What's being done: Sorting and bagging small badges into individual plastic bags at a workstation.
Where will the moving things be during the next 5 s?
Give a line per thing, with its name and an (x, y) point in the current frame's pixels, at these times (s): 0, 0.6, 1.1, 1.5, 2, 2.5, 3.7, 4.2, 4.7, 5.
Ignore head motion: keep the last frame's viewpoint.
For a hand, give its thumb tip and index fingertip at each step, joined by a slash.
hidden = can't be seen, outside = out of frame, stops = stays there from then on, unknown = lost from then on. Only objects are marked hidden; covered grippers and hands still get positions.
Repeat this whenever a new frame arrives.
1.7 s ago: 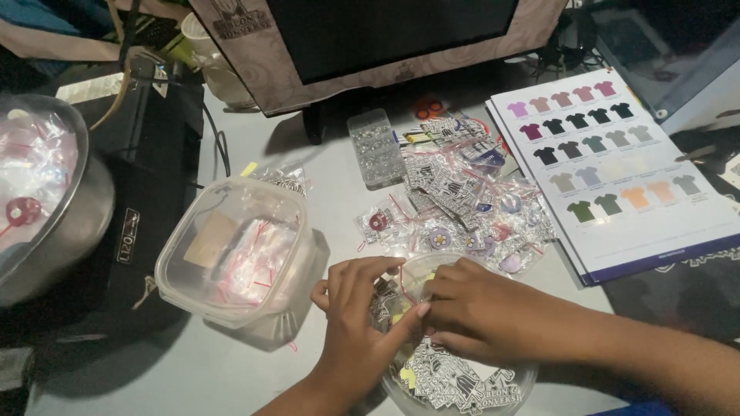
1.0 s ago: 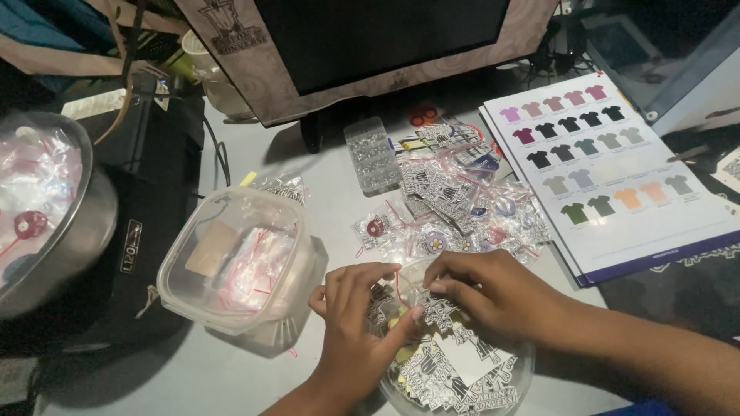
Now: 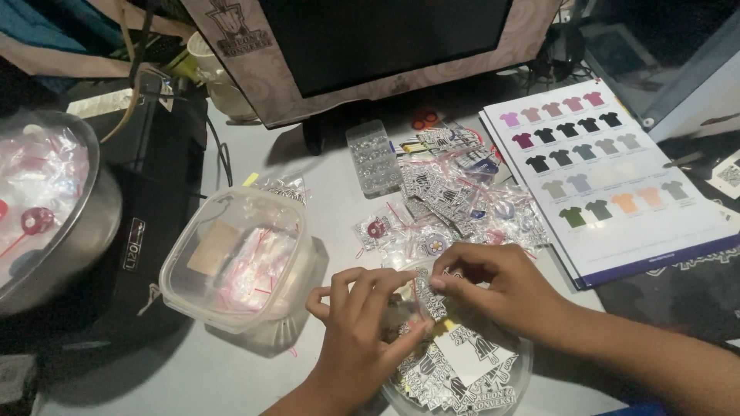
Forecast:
small clear zip bag with red seal: (401, 306) (415, 307) (416, 314) (414, 312) (417, 313) (416, 305) (414, 298) stops
black-and-white logo sticker: (429, 296) (431, 293) (427, 299) (419, 305) (419, 306) (421, 303) (417, 298) stops
left hand: (426, 322)/(410, 278) (439, 329)/(415, 286) (443, 334)/(416, 295) (444, 331)/(418, 289) (446, 333)/(422, 290) (444, 333)/(408, 277) (410, 307)/(405, 284) (405, 304)/(401, 281) (415, 306)/(404, 284) (402, 296)/(398, 288)
right hand: (434, 286)/(432, 284) (425, 308)/(416, 277) (419, 316)/(441, 315) (425, 316)/(426, 319) (425, 315)/(441, 318) (429, 302)/(429, 305) (430, 297)/(449, 300) (431, 297)/(437, 306) (435, 295)/(448, 298) (432, 300)/(436, 302)

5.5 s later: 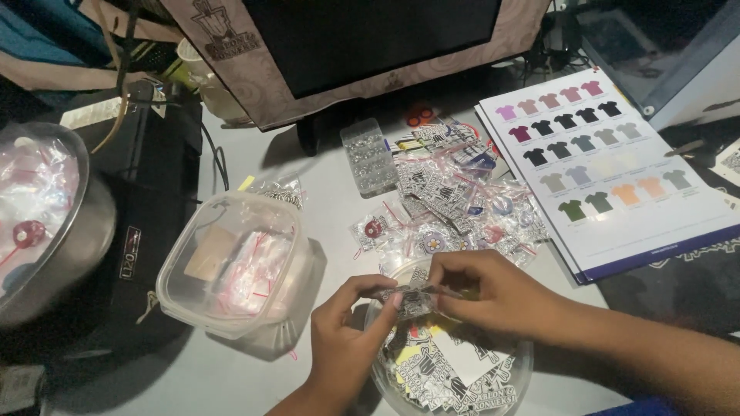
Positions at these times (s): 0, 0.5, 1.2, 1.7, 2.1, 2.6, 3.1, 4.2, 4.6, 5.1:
small clear zip bag with red seal: (413, 300) (411, 301) (411, 299) (409, 293) (407, 293) (411, 309) (378, 300) (378, 297) (386, 299) (390, 300)
black-and-white logo sticker: (414, 302) (412, 302) (413, 299) (413, 293) (407, 293) (409, 313) (371, 304) (372, 301) hidden hidden
black-and-white logo sticker: hidden hidden hidden hidden hidden hidden hidden (422, 300) (426, 277) (426, 274)
left hand: (398, 299)/(393, 288) (399, 298)/(389, 277) (403, 302)/(391, 268) (399, 294)/(388, 272) (390, 287)/(386, 275) (436, 336)/(420, 290) (407, 309)/(383, 258) (404, 307)/(379, 253) (414, 312)/(392, 268) (418, 318)/(390, 273)
right hand: (428, 303)/(437, 305) (429, 299)/(434, 304) (430, 309)/(439, 305) (429, 295)/(421, 297) (431, 290)/(419, 276) (427, 313)/(425, 268) (427, 300)/(423, 301) (438, 287)/(426, 292) (446, 269)/(436, 251) (446, 272)/(435, 250)

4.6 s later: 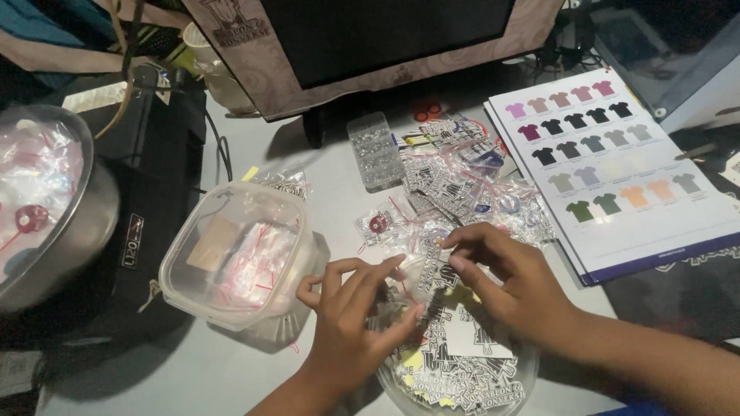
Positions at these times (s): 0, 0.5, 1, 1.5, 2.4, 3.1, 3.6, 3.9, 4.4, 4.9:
small clear zip bag with red seal: (393, 295) (397, 296) (404, 298) (409, 299) (412, 300) (423, 309) (412, 290) (417, 289) (419, 288) (427, 299)
black-and-white logo sticker: (435, 274) (434, 271) (428, 294) (431, 299) (426, 299) (427, 308) (417, 291) (420, 290) (421, 289) (428, 299)
left hand: (421, 309)/(401, 264) (425, 315)/(399, 269) (424, 313)/(409, 268) (429, 315)/(414, 271) (427, 317)/(412, 272) (438, 323)/(424, 274) (401, 295)/(404, 274) (403, 296)/(409, 279) (408, 298)/(408, 278) (413, 298)/(415, 290)
right hand: (455, 266)/(445, 248) (455, 270)/(445, 247) (440, 294)/(433, 282) (441, 287)/(429, 284) (439, 296)/(433, 276) (436, 310)/(423, 297) (441, 289)/(446, 287) (445, 284)/(452, 283) (442, 286)/(428, 272) (446, 299)/(442, 293)

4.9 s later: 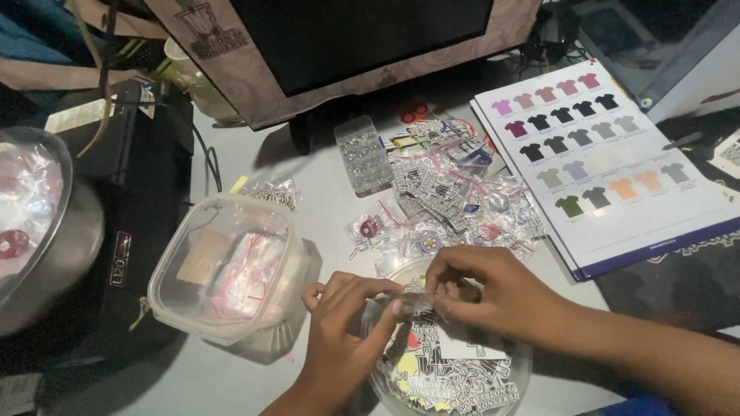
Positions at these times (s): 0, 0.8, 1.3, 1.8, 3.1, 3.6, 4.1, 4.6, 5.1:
small clear zip bag with red seal: (415, 304) (417, 304) (417, 305) (412, 298) (413, 300) (429, 231) hidden hidden hidden
black-and-white logo sticker: (416, 304) (418, 305) (419, 306) (413, 298) (413, 300) (429, 231) hidden hidden hidden
square translucent plastic container of zip bags: (227, 270) (227, 270) (227, 270) (227, 270) (227, 270) (227, 270) (223, 262) (258, 281) (275, 335)
left hand: (401, 304)/(403, 296) (401, 304)/(401, 296) (403, 303)/(403, 296) (391, 297)/(388, 287) (392, 298)/(394, 288) (377, 294)/(378, 281) (283, 303)/(246, 269) (276, 344)/(287, 337) (281, 408)/(302, 391)
right hand: (434, 303)/(431, 297) (434, 298)/(430, 297) (435, 298)/(425, 294) (440, 292)/(427, 285) (435, 299)/(428, 297) (457, 222)/(447, 218) (461, 185)/(463, 162) (457, 203)/(455, 184) (409, 257)/(399, 241)

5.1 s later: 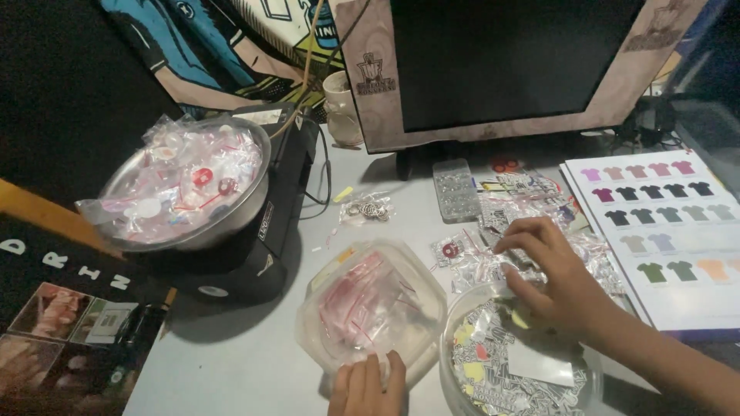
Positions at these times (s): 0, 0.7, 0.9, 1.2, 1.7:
left hand: (379, 362)/(392, 359) (385, 356)/(388, 390) (380, 355)/(391, 365) (384, 356)/(389, 370) (386, 349)/(392, 356)
right hand: (505, 272)/(496, 257) (372, 323)/(337, 314) (367, 317)/(350, 318) (389, 303)/(381, 309) (453, 313)/(446, 304)

